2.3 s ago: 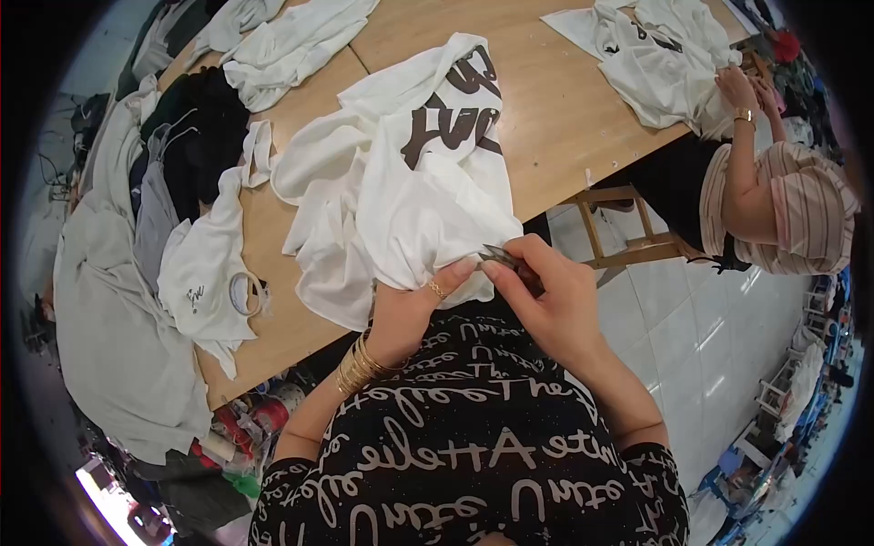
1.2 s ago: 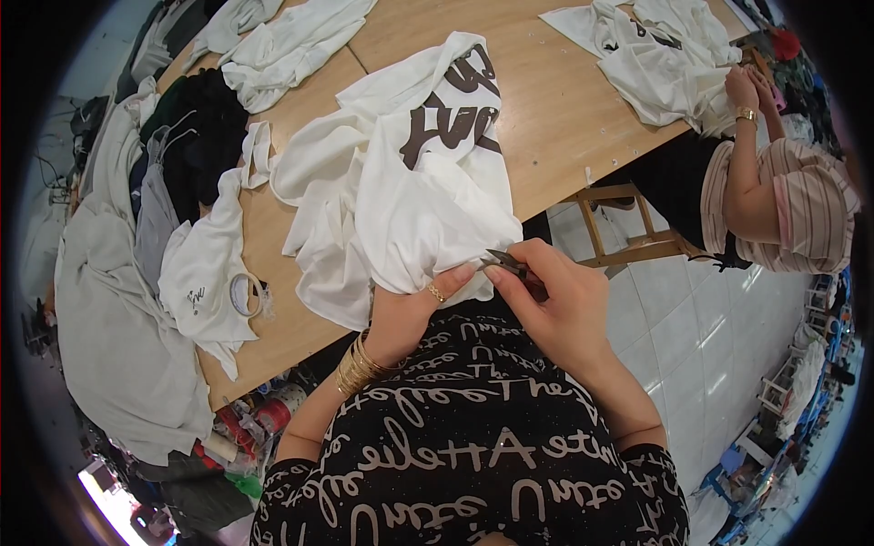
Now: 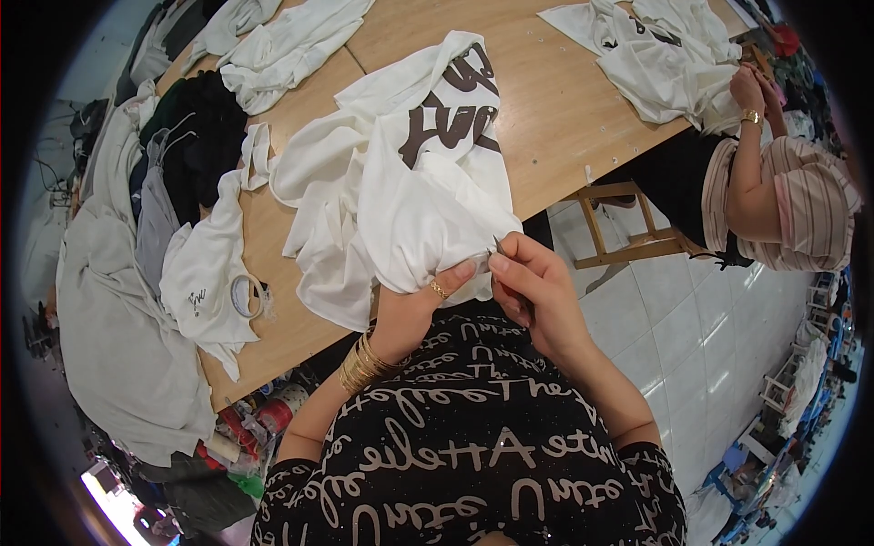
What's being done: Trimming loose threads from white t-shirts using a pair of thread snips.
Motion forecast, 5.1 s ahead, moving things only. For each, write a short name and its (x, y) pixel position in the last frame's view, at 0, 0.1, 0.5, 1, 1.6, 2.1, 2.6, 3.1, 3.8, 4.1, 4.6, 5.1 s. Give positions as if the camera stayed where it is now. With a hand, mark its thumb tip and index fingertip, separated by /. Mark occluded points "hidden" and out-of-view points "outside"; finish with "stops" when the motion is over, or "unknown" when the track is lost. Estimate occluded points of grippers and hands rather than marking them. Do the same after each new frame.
red-handled thread snips: (505, 270) (507, 276) (519, 267) (566, 250) (529, 267) (561, 239) (546, 238) (511, 263) (600, 217) (531, 253) (509, 266) (509, 269)
left hand: (468, 264)/(461, 238) (468, 265)/(460, 238) (468, 267)/(455, 229) (463, 264)/(447, 226) (469, 269)/(461, 238) (429, 243)/(415, 208) (447, 260)/(430, 214) (457, 265)/(446, 229) (447, 261)/(434, 218) (448, 256)/(434, 209) (456, 261)/(433, 214) (456, 263)/(439, 221)
right hand: (495, 258)/(501, 275) (508, 250)/(509, 270) (492, 268)/(500, 243) (521, 244)/(529, 228) (503, 273)/(504, 261) (533, 234)/(534, 216) (505, 235)/(513, 215) (487, 265)/(489, 245) (567, 210)/(558, 211) (490, 260)/(498, 237) (496, 274)/(504, 278) (496, 276)/(509, 280)

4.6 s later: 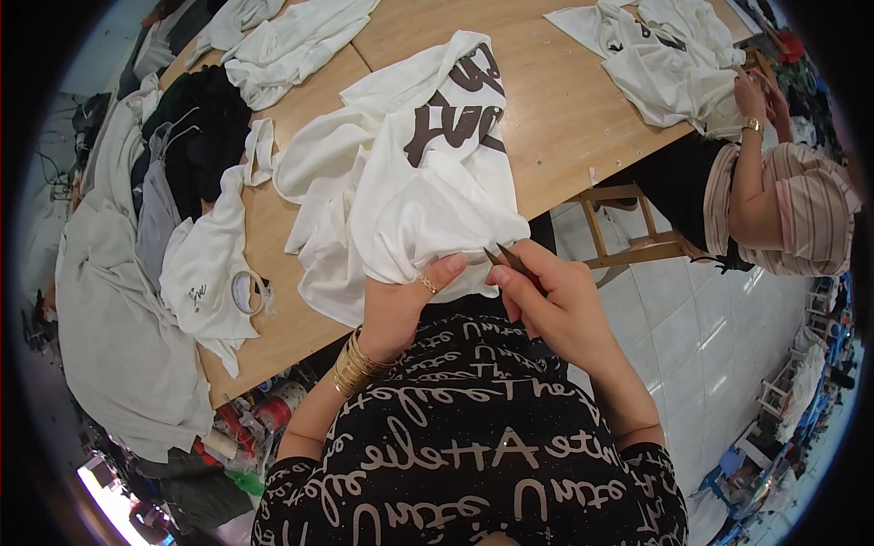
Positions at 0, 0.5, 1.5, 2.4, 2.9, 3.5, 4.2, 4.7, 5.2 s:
white t-shirt with large dark lettering: (404, 184) (405, 183) (407, 183) (390, 181) (369, 185) (370, 188) (380, 183) (412, 182) (411, 181)
red-handled thread snips: (513, 266) (514, 269) (505, 256) (563, 244) (502, 209) (521, 228) (534, 232) (565, 207) (611, 202)
left hand: (461, 261)/(438, 213) (461, 262)/(445, 220) (462, 262)/(447, 223) (463, 268)/(446, 230) (467, 266)/(473, 239) (442, 211)/(466, 209) (474, 242)/(489, 239) (497, 250)/(491, 232) (438, 252)/(445, 220)
right hand: (501, 274)/(509, 278) (501, 276)/(513, 280) (491, 260)/(485, 277) (523, 233)/(523, 224) (468, 226)/(464, 209) (482, 228)/(488, 203) (495, 228)/(494, 226) (539, 191)/(534, 200) (582, 187)/(575, 188)

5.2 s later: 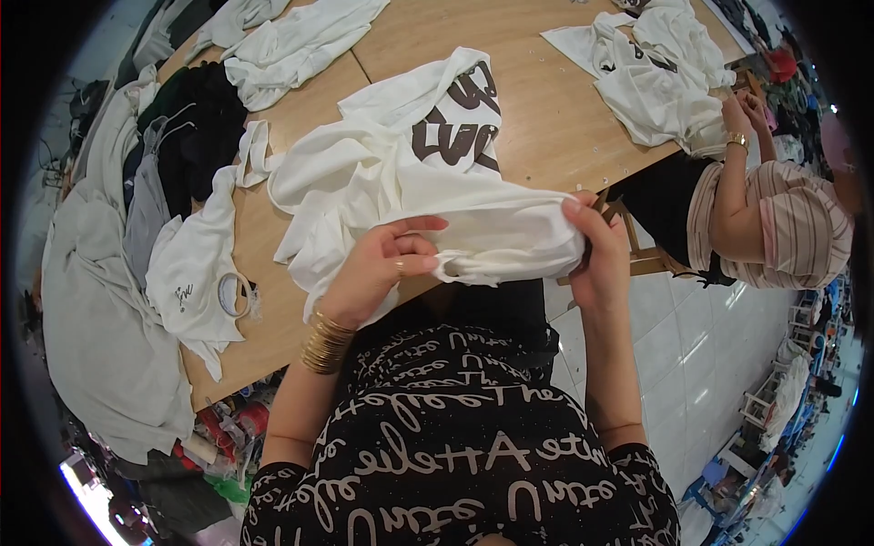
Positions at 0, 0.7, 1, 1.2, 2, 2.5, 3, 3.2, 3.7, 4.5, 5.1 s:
white t-shirt with large dark lettering: (407, 191) (411, 198) (407, 195) (412, 191) (421, 185) (417, 193) (419, 191) (423, 190) (405, 163) (389, 177) (389, 180)
red-handled thread snips: (598, 218) (595, 187) (601, 185) (601, 193) (608, 199) (592, 168) (593, 185) (588, 183) (527, 221) (550, 230) (557, 233)
left hand: (429, 262)/(437, 231) (388, 270)/(395, 247) (416, 241)/(426, 239) (345, 210)/(344, 194) (509, 286)/(511, 282) (605, 385)/(599, 386) (139, 239)/(148, 238) (229, 267)/(223, 254) (458, 206)/(460, 197) (439, 223)/(442, 239) (449, 241)/(453, 255)
right hand: (571, 203)/(565, 204) (577, 164)/(569, 167) (579, 164)/(569, 163) (586, 168)/(575, 169) (586, 181)/(592, 208) (575, 150)/(576, 164) (580, 169)/(576, 177) (567, 170)/(563, 182) (491, 230)/(496, 191) (503, 222)/(502, 224) (508, 225)/(507, 224)

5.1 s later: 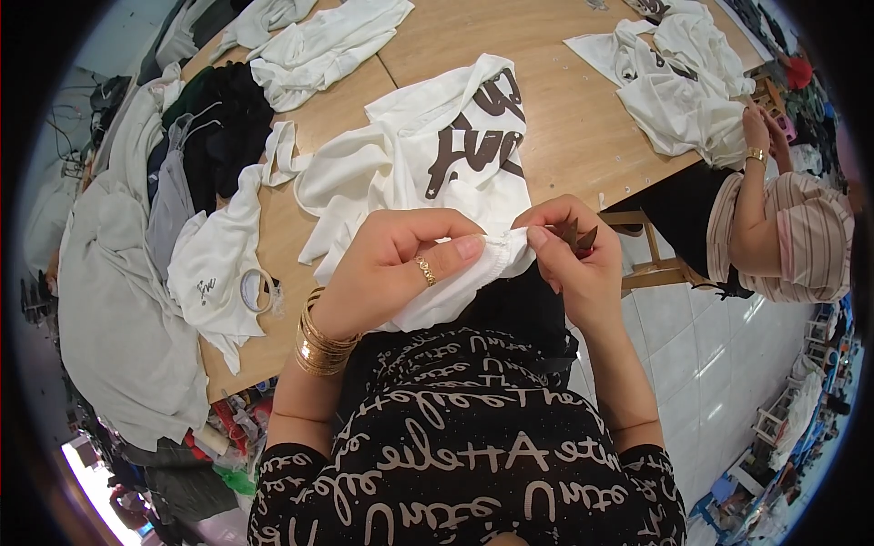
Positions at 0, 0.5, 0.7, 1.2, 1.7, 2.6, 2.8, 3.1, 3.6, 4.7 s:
white t-shirt with large dark lettering: (417, 184) (417, 184) (417, 183) (423, 187) (419, 189) (423, 194) (422, 196) (419, 197) (416, 200) (332, 148)
red-handled thread snips: (578, 240) (578, 243) (579, 243) (564, 251) (582, 245) (596, 231) (597, 229) (595, 225) (498, 339) (695, 160)
left hand: (474, 245)/(477, 259) (478, 252)/(485, 262) (478, 256)/(488, 260) (467, 230)/(466, 224) (488, 272)/(491, 263) (481, 310)/(479, 301) (477, 308)/(475, 301) (473, 312)/(478, 298) (450, 261)/(481, 260) (454, 16)/(480, 6)
right hand: (531, 231)/(530, 230) (531, 234)/(527, 233) (531, 233)/(527, 233) (515, 245)/(517, 247) (530, 233)/(530, 243) (553, 226)/(548, 234) (554, 225)/(547, 231) (553, 219)/(546, 226) (479, 306)/(477, 294) (603, 108)/(606, 73)

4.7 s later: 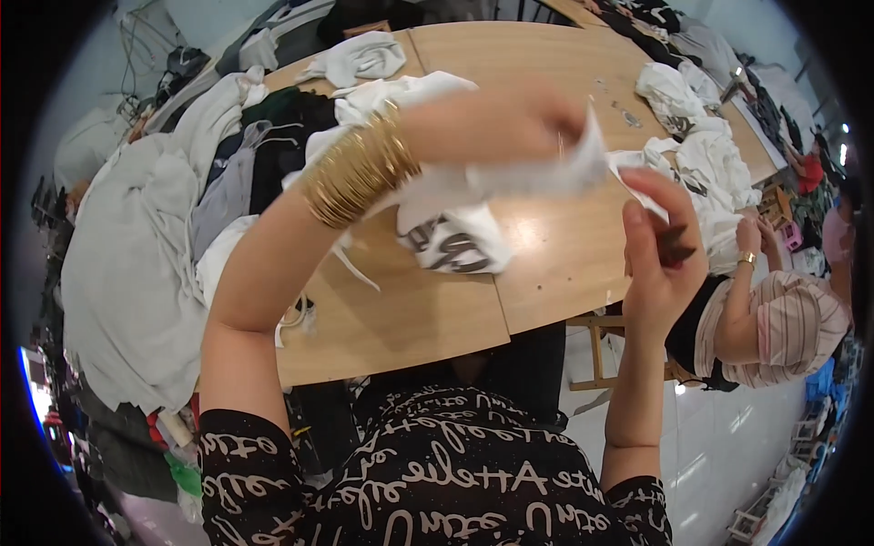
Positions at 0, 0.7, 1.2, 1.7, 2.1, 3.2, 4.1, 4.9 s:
white t-shirt with large dark lettering: (444, 198) (440, 225) (421, 235) (440, 237) (448, 235) (470, 236) (463, 238) (450, 232)
red-handled thread snips: (673, 247) (504, 294) (456, 281) (547, 295) (560, 274) hidden (541, 335) hidden
left hand: (545, 136)/(561, 131) (407, 256)/(411, 241) (381, 278)/(378, 259) (467, 303)/(474, 298) (488, 325)/(489, 311) (483, 300)/(478, 300) (438, 277)/(437, 273) (445, 314)/(447, 310)
right hand: (621, 213)/(626, 191) (488, 300)/(486, 291) (433, 290)/(435, 276) (511, 305)/(512, 295) (534, 262)/(543, 255) (704, 405)/(705, 419) (533, 335)/(538, 320) (682, 517)/(682, 523)

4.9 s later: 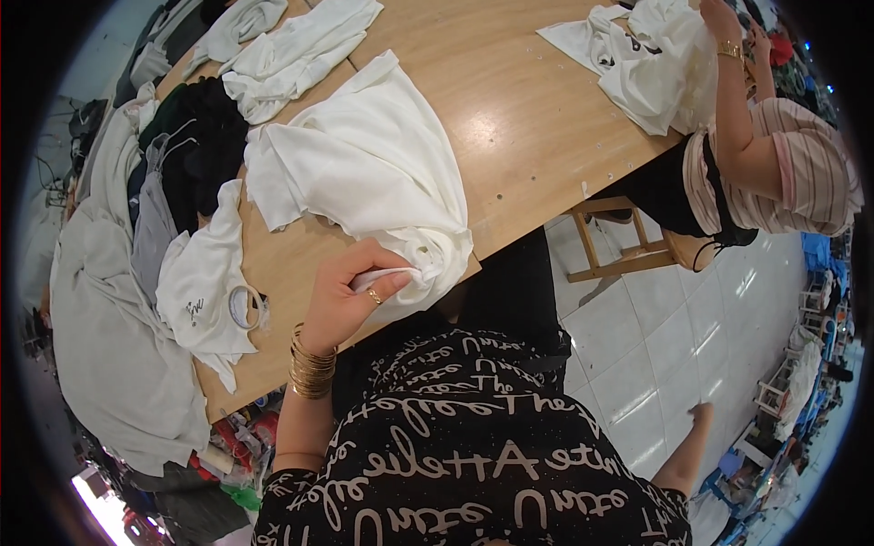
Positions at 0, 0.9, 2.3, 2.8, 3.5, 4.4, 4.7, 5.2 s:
white t-shirt with large dark lettering: (369, 175) (402, 171) (418, 176) (421, 176) (424, 177) (423, 176) (421, 176) (416, 176)
red-handled thread snips: hidden (563, 276) (531, 289) (534, 287) stops
left hand: (395, 278)/(396, 270) (472, 293)/(473, 281) (483, 282)/(490, 270) unknown
right hand: (704, 403)/(706, 410) (522, 284)/(526, 270) (521, 298)/(532, 279) (522, 297)/(535, 278) (521, 296)/(534, 281) (522, 293)/(529, 279) (516, 293)/(522, 276) (516, 294)/(530, 274)

